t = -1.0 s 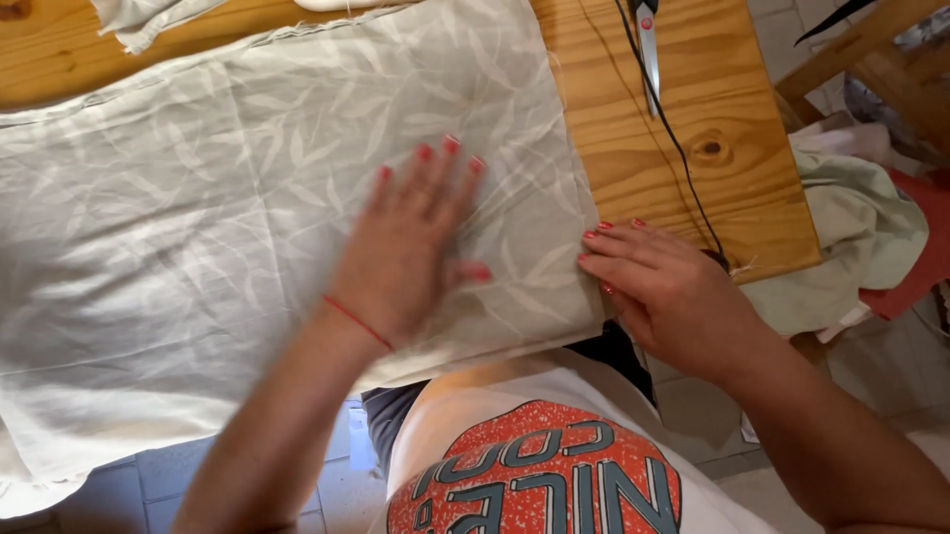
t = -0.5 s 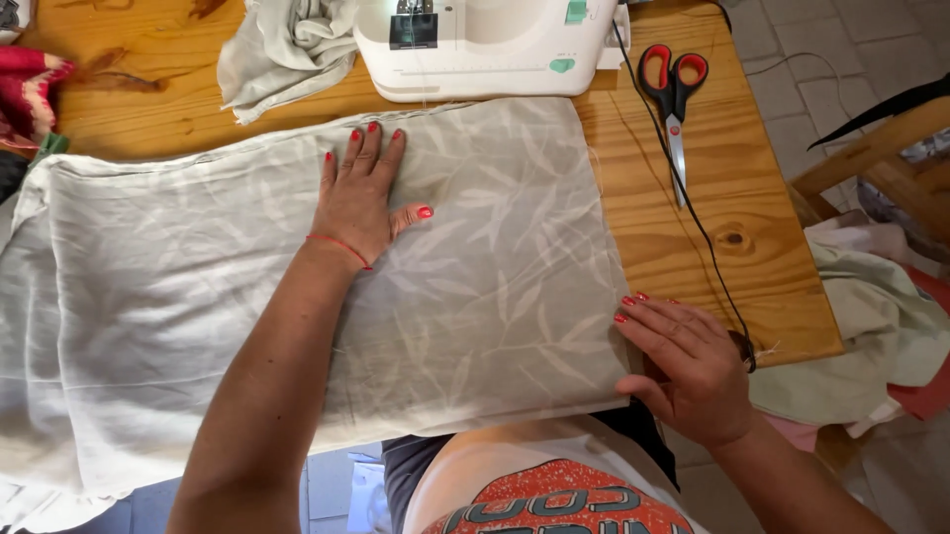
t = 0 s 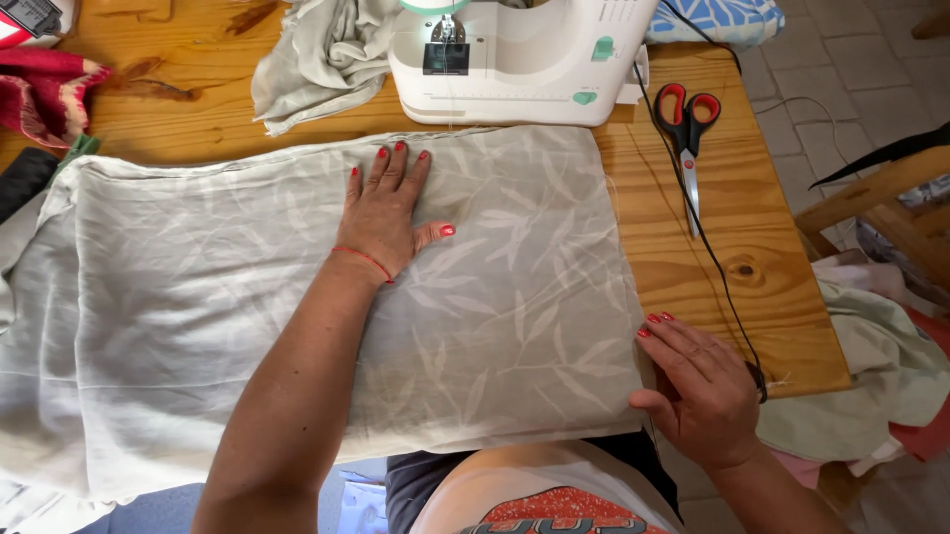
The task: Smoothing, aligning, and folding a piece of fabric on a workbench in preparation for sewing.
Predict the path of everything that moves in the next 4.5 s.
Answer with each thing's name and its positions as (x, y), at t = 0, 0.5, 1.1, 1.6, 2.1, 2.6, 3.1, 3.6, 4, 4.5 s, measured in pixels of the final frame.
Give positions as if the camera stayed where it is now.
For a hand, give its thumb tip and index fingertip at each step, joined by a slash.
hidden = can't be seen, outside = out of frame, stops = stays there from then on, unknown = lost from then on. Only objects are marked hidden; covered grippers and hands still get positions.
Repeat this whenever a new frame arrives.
pale grey leaf-patterned fabric: (334, 309) (339, 306) (337, 311) (337, 310) (339, 304) (336, 301) (337, 306) (355, 299) (346, 295) (213, 343)
left hand: (454, 225)/(425, 154) (495, 152)/(494, 145) (505, 187)/(515, 162) (538, 205)/(539, 196) (549, 127)/(552, 118) (560, 155)/(560, 141) (544, 118)/(547, 111) (450, 52)/(451, 53) (364, 84)/(362, 80) (202, 204)/(211, 191)
right hand: (632, 398)/(642, 337) (635, 236)/(631, 207) (580, 192)/(596, 130) (592, 212)/(574, 164) (583, 169)/(593, 161) (584, 183)/(590, 163) (569, 198)/(587, 198) (586, 321)/(605, 311) (609, 278)/(600, 266) (484, 299)/(474, 297)

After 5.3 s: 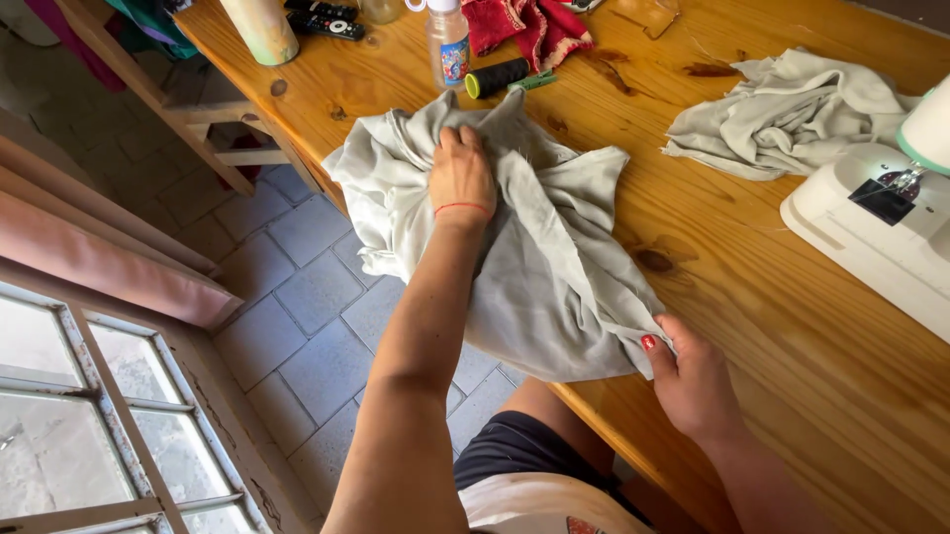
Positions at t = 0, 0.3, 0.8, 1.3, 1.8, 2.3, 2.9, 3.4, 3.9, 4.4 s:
pale grey leaf-patterned fabric: (497, 237) (562, 262) (770, 441) outside (656, 532) (804, 381) (707, 412) (694, 413) (750, 445) (708, 439)
left hand: (469, 145)/(468, 144) (674, 379)/(673, 370) (826, 492)/(833, 486) (681, 427)/(668, 425) (615, 509)/(619, 503) (775, 146)/(768, 169) (649, 236)/(634, 222) (549, 401)/(532, 415) (573, 332)/(565, 350) (521, 382)/(496, 373)
right hand: (655, 339)/(649, 320) (673, 354)/(662, 330) outside unknown

